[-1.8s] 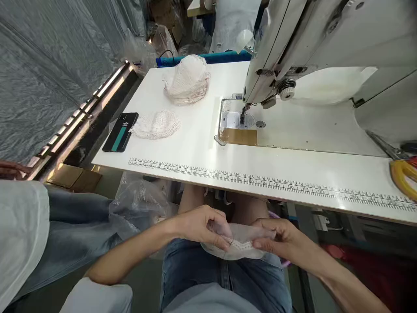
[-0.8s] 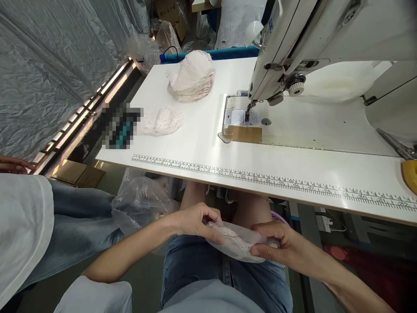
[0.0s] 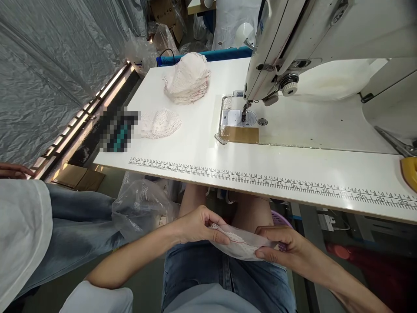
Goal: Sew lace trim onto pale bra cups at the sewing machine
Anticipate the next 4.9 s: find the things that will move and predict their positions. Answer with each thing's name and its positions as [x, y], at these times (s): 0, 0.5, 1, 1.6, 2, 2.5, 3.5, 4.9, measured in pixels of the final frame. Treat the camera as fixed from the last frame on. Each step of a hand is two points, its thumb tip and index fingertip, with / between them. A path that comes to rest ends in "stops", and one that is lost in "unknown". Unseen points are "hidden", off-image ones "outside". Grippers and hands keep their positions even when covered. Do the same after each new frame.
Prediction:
pale pink lace piece: [237, 242] [238, 240] [239, 241] [235, 241] [237, 247] [241, 263] [239, 256] [242, 247]
sheer white mesh piece: [241, 243] [242, 244] [243, 245] [242, 247] [241, 248] [241, 258] [242, 253] [240, 240]
left hand: [233, 248]/[235, 239] [236, 247]/[235, 239] [235, 242]/[235, 239] [238, 255]/[240, 243] [233, 252]/[234, 246] [236, 258]/[239, 257] [230, 257]/[229, 248] [227, 245]/[221, 239]
right hand: [252, 252]/[257, 262] [245, 242]/[257, 256] [247, 247]/[257, 256] [245, 249]/[256, 257] [248, 259]/[257, 265] [253, 270]/[263, 274] [254, 267]/[257, 265] [262, 254]/[259, 246]

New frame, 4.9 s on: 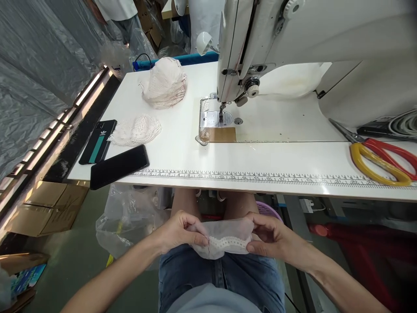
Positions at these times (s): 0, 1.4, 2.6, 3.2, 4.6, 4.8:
pale pink lace piece: [227, 243] [238, 246] [225, 244] [230, 240] [221, 247] [224, 243]
left hand: [213, 244]/[208, 239] [232, 254]/[230, 246] [227, 251]/[225, 242] [229, 246]/[225, 240] [222, 246]/[223, 238] [216, 249]/[216, 237]
right hand: [245, 247]/[243, 240] [234, 233]/[239, 242] [227, 240]/[236, 246] [231, 228]/[240, 242] [230, 252]/[238, 257] [237, 249]/[246, 256]

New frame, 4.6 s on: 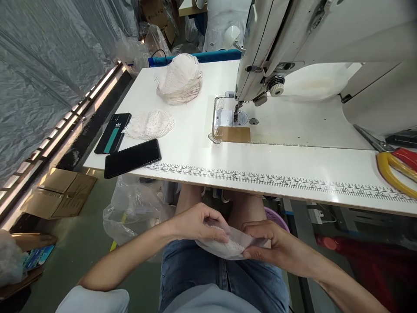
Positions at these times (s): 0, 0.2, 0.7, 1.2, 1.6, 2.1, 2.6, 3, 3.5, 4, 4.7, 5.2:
pale pink lace piece: [230, 246] [233, 243] [236, 242] [235, 238] [236, 237] [233, 236] [237, 236] [238, 237] [237, 236] [243, 247] [238, 236] [245, 239]
sheer white mesh piece: [231, 243] [234, 241] [240, 243] [239, 239] [240, 240] [235, 240] [238, 241] [240, 241] [242, 243] [243, 256] [243, 244] [239, 251]
left hand: [231, 245]/[232, 238] [224, 248]/[224, 237] [231, 248]/[218, 238] [237, 236]/[233, 231] [238, 233]/[233, 235] [242, 234]/[235, 233] [237, 235]/[233, 234] [239, 235]/[235, 235] [240, 242]/[235, 237] [242, 239]/[240, 245] [242, 249]/[239, 237] [243, 230]/[240, 236]
right hand: [239, 253]/[247, 258] [247, 250]/[256, 259] [256, 254]/[258, 260] [248, 248]/[254, 256] [248, 252]/[252, 256] [240, 240]/[248, 247] [245, 238]/[252, 248] [245, 244]/[250, 252] [244, 244]/[251, 254] [252, 260]/[267, 269] [244, 246]/[256, 258] [255, 250]/[267, 258]

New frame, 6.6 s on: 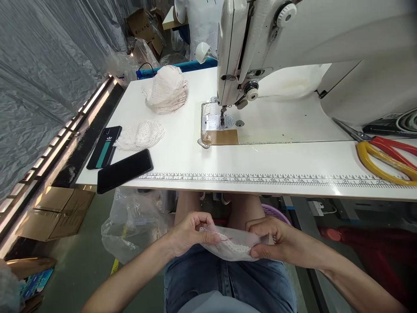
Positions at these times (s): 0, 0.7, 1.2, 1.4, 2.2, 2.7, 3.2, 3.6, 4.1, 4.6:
pale pink lace piece: [231, 244] [228, 246] [224, 242] [226, 243] [219, 213] [226, 231] [230, 237] [227, 240] [230, 242] [230, 238]
sheer white mesh piece: [233, 244] [228, 243] [226, 239] [230, 240] [216, 211] [225, 234] [229, 240] [227, 243] [229, 245] [231, 239]
left hand: [222, 239]/[213, 236] [219, 239]/[219, 236] [220, 238]/[220, 233] [220, 247]/[222, 240] [215, 222]/[215, 226] [222, 226]/[218, 232] [227, 250]/[225, 241] [225, 240]/[226, 241] [219, 249]/[224, 245] [217, 251]/[223, 240]
right hand: [247, 255]/[256, 262] [241, 252]/[245, 255] [235, 248]/[241, 254] [236, 250]/[246, 254] [227, 220]/[224, 221] [238, 226]/[240, 232] [240, 235]/[233, 237] [229, 239]/[233, 244] [238, 236]/[239, 239] [238, 232]/[243, 237]

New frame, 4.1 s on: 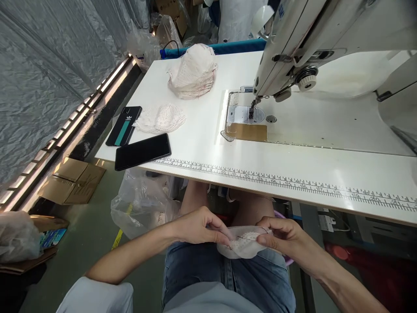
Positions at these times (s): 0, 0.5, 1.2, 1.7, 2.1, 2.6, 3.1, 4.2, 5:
sheer white mesh piece: [243, 243] [245, 239] [245, 241] [242, 244] [237, 244] [243, 243] [244, 240] [245, 235] [244, 240]
left hand: [234, 246]/[237, 242] [230, 247]/[236, 238] [240, 254]/[241, 241] [239, 248]/[242, 243] [237, 248]/[238, 241] [235, 247]/[239, 238] [233, 249]/[236, 239] [231, 243]/[236, 235] [237, 248]/[237, 243]
right hand: [256, 237]/[254, 240] [256, 233]/[259, 239] [250, 238]/[253, 244] [246, 247]/[245, 246] [246, 239]/[258, 245] [250, 238]/[257, 238] [258, 233]/[256, 230] [262, 228]/[259, 227] [257, 236]/[253, 234]

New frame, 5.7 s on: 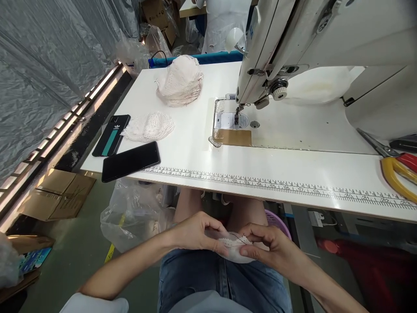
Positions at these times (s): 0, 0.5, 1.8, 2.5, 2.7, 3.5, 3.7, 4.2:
pale pink lace piece: [236, 243] [233, 240] [229, 243] [226, 238] [225, 238] [206, 216] [204, 219] [230, 210]
sheer white mesh piece: [236, 249] [231, 245] [228, 243] [224, 242] [225, 242] [260, 232] [274, 214] [324, 147]
left hand: [232, 257]/[233, 245] [233, 247]/[230, 245] [224, 240]/[229, 237] [230, 230]/[226, 232] [229, 222]/[226, 232] [199, 198]/[196, 209] [198, 193]/[197, 203] [237, 231]/[259, 224]
right hand: [238, 253]/[237, 246] [235, 246]/[238, 249] [240, 239]/[239, 241] [240, 235]/[241, 235] [244, 233]/[245, 237] [286, 213]/[280, 214] unknown

